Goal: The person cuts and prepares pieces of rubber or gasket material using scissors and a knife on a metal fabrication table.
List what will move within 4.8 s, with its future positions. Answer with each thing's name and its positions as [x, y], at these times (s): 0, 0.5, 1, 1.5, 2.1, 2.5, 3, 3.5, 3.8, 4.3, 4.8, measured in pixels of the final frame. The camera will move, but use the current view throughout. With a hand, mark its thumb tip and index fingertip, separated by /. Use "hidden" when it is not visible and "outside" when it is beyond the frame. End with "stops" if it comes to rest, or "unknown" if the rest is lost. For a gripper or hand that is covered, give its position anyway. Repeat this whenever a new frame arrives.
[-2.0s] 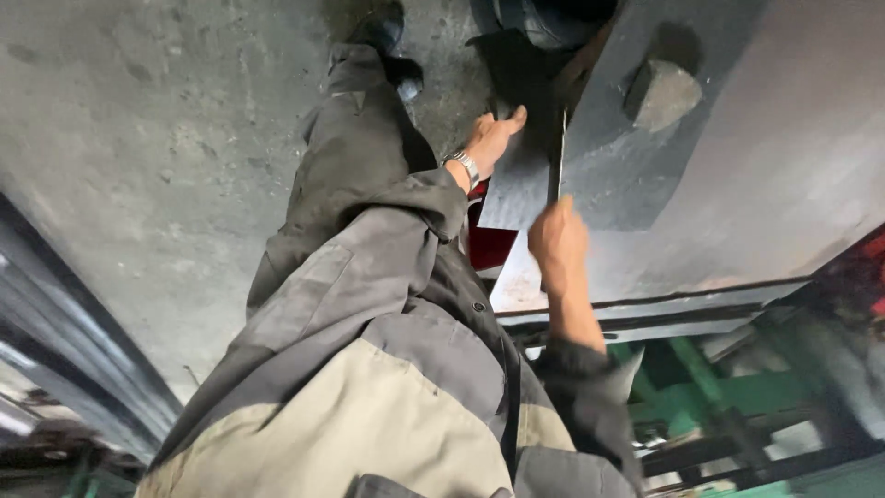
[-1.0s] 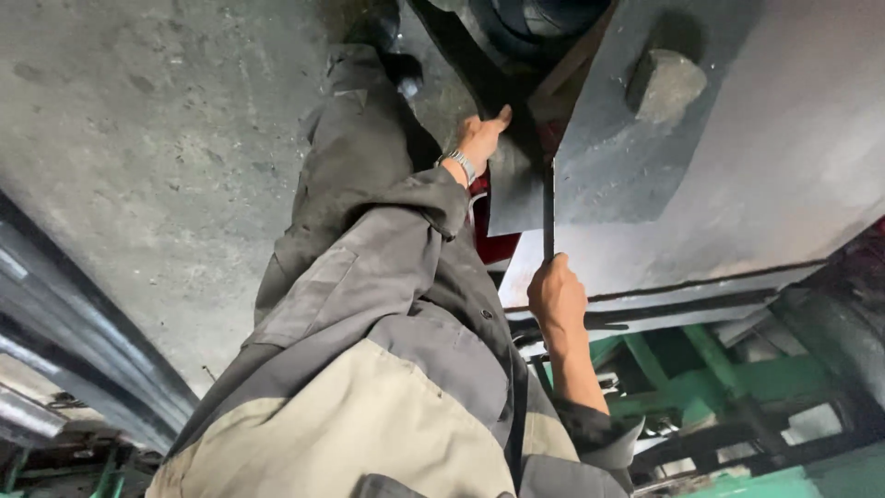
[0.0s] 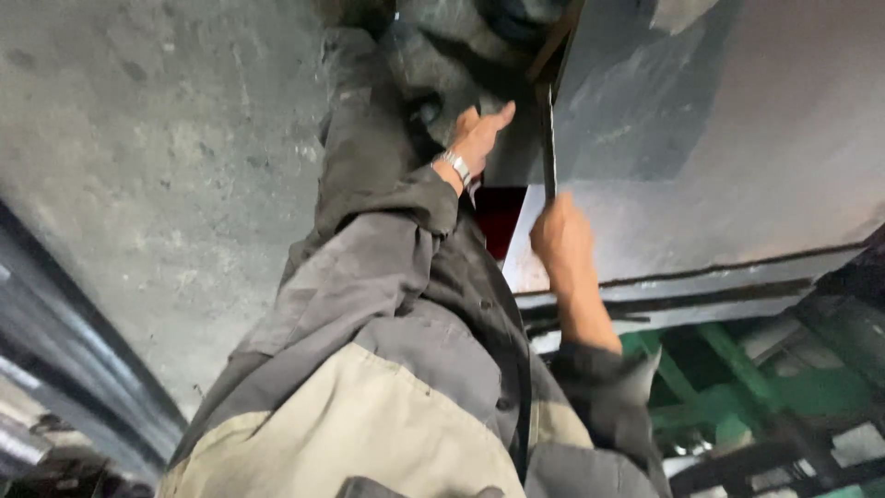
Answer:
cleaver with black handle: [548, 152] [537, 177] [527, 186] [524, 140] [650, 96] stops
long rubber strip with notched end: [509, 97] [492, 76] [488, 119] [426, 94] [483, 111] [515, 177] [627, 293] [693, 284] [635, 216] [786, 205] [813, 218]
left hand: [512, 108]/[492, 120] [502, 99]/[479, 113] [482, 99]/[472, 110] [415, 63]/[420, 78] [495, 80]/[504, 99] [573, 129]/[543, 184] [510, 233]/[550, 219] [555, 208]/[555, 188] [508, 181]/[526, 150] [688, 208]/[701, 193] [728, 228]/[737, 213]
right hand: [547, 206]/[553, 208] [543, 235]/[548, 240] [537, 244]/[542, 245] [522, 195]/[526, 193] [555, 158]/[630, 132] [525, 180]/[534, 160] [731, 413]/[707, 393] [792, 392]/[750, 363] [778, 288]/[729, 271] [673, 283]/[671, 284] [612, 276]/[601, 275]

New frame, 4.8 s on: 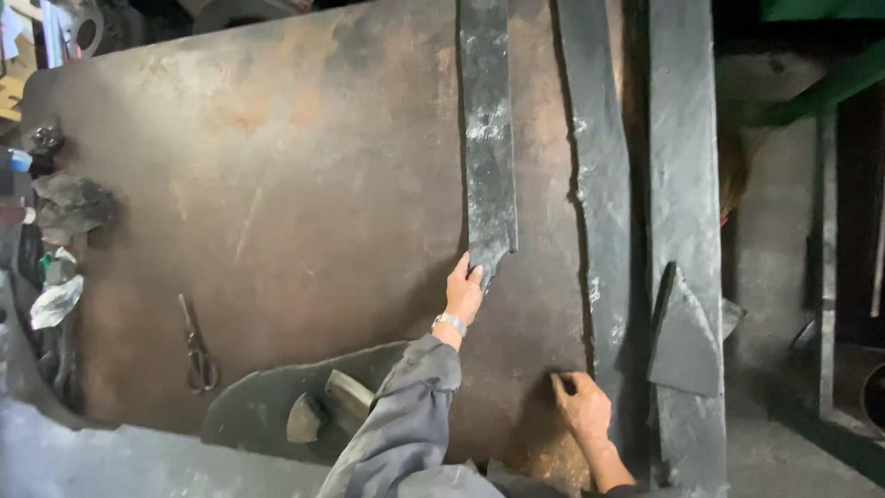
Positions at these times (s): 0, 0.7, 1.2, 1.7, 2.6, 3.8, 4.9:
cleaver with black handle: [351, 394] [351, 394] [351, 394] [351, 394] [358, 401] [277, 405] [240, 375]
long rubber strip with notched end: [488, 131] [488, 223] [488, 223] [488, 223] [488, 223] [488, 223] hidden
left hand: [480, 265]/[473, 248] [458, 330]/[449, 320] [372, 464]/[372, 458] outside/[335, 495] outside [284, 488]/[294, 485] outside
right hand: [554, 374]/[565, 374] [546, 370]/[558, 369] [542, 371]/[561, 371] [392, 471]/[395, 438] [372, 466]/[377, 445] [297, 436]/[280, 394] [99, 454]/[100, 417]

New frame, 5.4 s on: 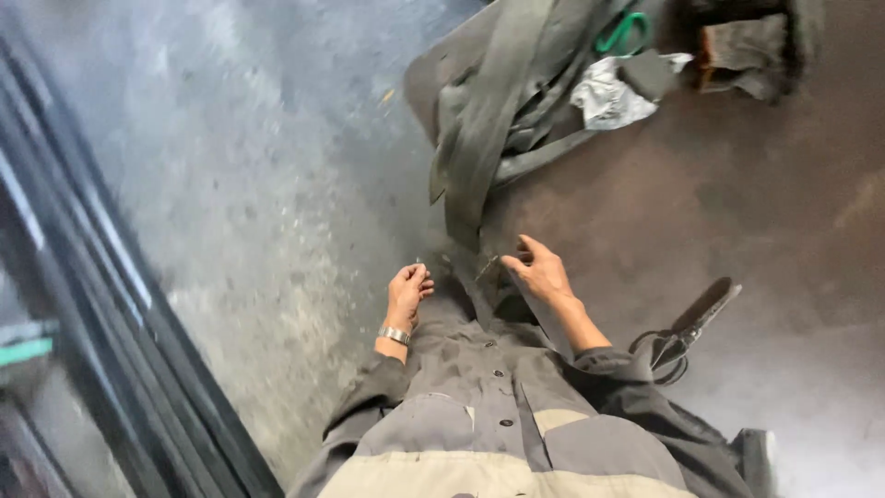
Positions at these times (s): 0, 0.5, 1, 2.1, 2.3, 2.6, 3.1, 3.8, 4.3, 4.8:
long flat rubber strip with square ends: [495, 104] [515, 100] [511, 89] [556, 161] [556, 161] [556, 161] [554, 167] [568, 215] stops
wide thick rubber strip: [456, 131] [578, 33] [564, 32] outside outside outside outside outside outside outside
left hand: [421, 266]/[425, 266] [435, 185]/[427, 184] [442, 187]/[440, 194] [438, 140]/[440, 125] [427, 127]/[433, 115] [419, 114]/[436, 102] [420, 5]/[427, 10] outside [505, 19]/[518, 17] [476, 76]/[487, 74]
right hand: [503, 260]/[521, 236] [465, 203]/[499, 203] [487, 174]/[496, 174] [467, 123]/[511, 105] [468, 109]/[508, 106] [476, 136]/[504, 122] [536, 155]/[569, 136] [517, 15]/[589, 3] [452, 72]/[498, 63] [546, 92]/[543, 83]

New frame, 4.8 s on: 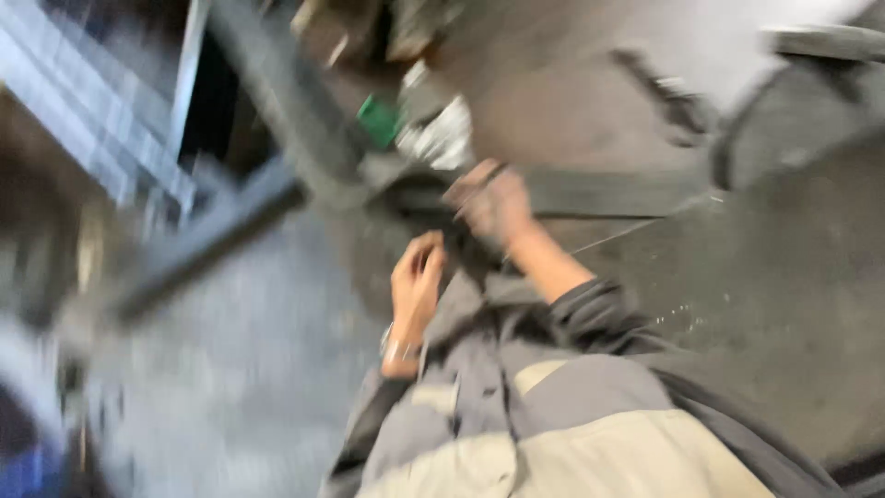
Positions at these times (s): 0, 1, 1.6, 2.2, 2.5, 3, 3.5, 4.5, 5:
short rubber strip with pointed end: hidden [364, 244] [322, 391] [672, 363] [837, 306] outside outside outside outside
wide thick rubber strip: [297, 118] [429, 149] [352, 157] [417, 165] [417, 165] hidden hidden hidden hidden
left hand: [438, 256]/[432, 243] [349, 295]/[347, 294] [284, 458]/[282, 427] [827, 410]/[806, 394] outside outside outside outside unknown
right hand: [470, 195]/[460, 195] [530, 214]/[525, 213] [466, 279]/[446, 270] [717, 362]/[757, 329] [854, 386]/[863, 372] outside outside outside outside

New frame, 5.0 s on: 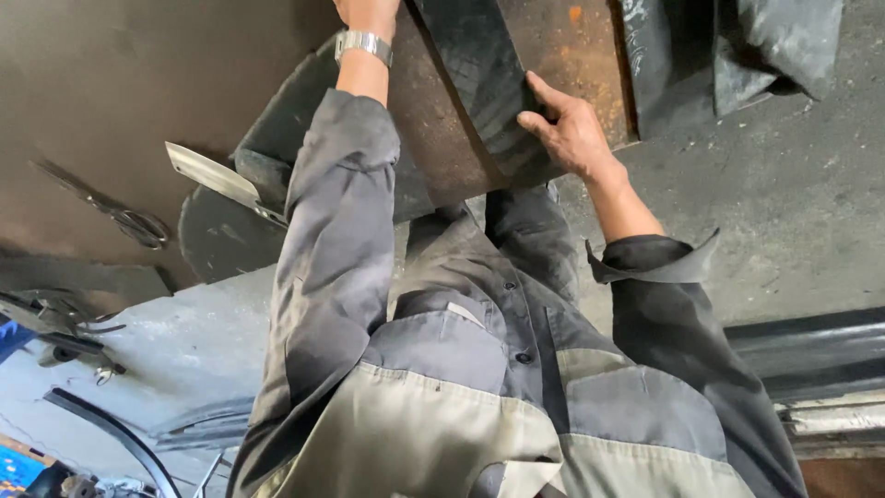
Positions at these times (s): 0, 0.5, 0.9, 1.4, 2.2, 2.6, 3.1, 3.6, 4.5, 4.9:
long rubber strip with notched end: outside outside outside outside outside outside [427, 18] outside outside outside
short rubber strip with pointed end: [481, 69] [469, 66] [465, 72] [465, 218] [406, 46] [447, 54] [618, 237] [729, 155] outside outside
right hand: [518, 121]/[533, 68] [519, 166]/[547, 120] [505, 182]/[524, 147] [526, 266]/[536, 225] [469, 142]/[493, 106] [514, 158]/[525, 112] [675, 369]/[695, 251] [732, 284]/[802, 165] outside outside

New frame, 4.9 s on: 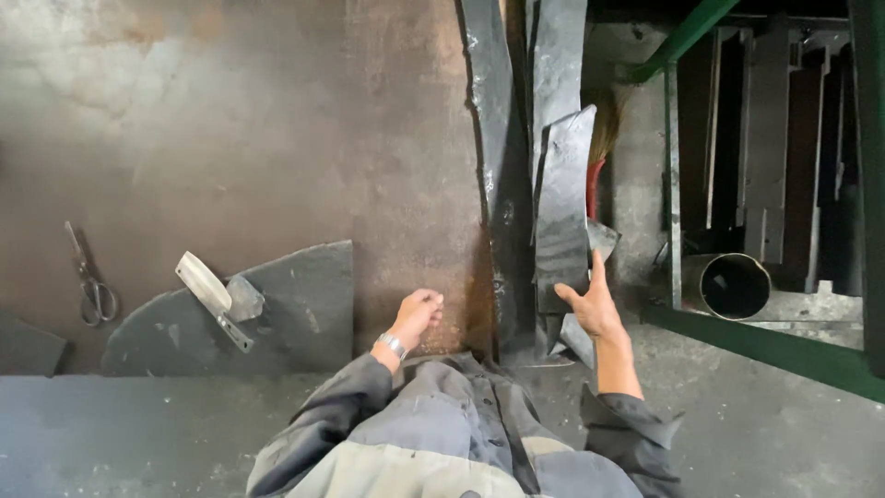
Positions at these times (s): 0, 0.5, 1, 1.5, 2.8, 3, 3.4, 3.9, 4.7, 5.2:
short rubber strip with pointed end: [564, 208] [577, 194] [546, 217] hidden hidden hidden hidden hidden hidden hidden
long flat rubber strip with square ends: [28, 349] [28, 349] [28, 349] [28, 349] [28, 349] outside outside outside outside [27, 366]
left hand: [439, 299]/[440, 300] [435, 306]/[435, 310] [377, 351]/[380, 352] [216, 470]/[225, 466] [60, 372]/[71, 383] [42, 341]/[69, 349] outside/[14, 349] outside outside outside
right hand: [555, 288]/[595, 249] [566, 295]/[616, 262] [512, 318]/[551, 293] [290, 450]/[297, 404] [169, 347]/[175, 318] [129, 367]/[139, 340] [69, 372]/[81, 345] [30, 403]/[58, 387] outside [203, 451]/[234, 421]

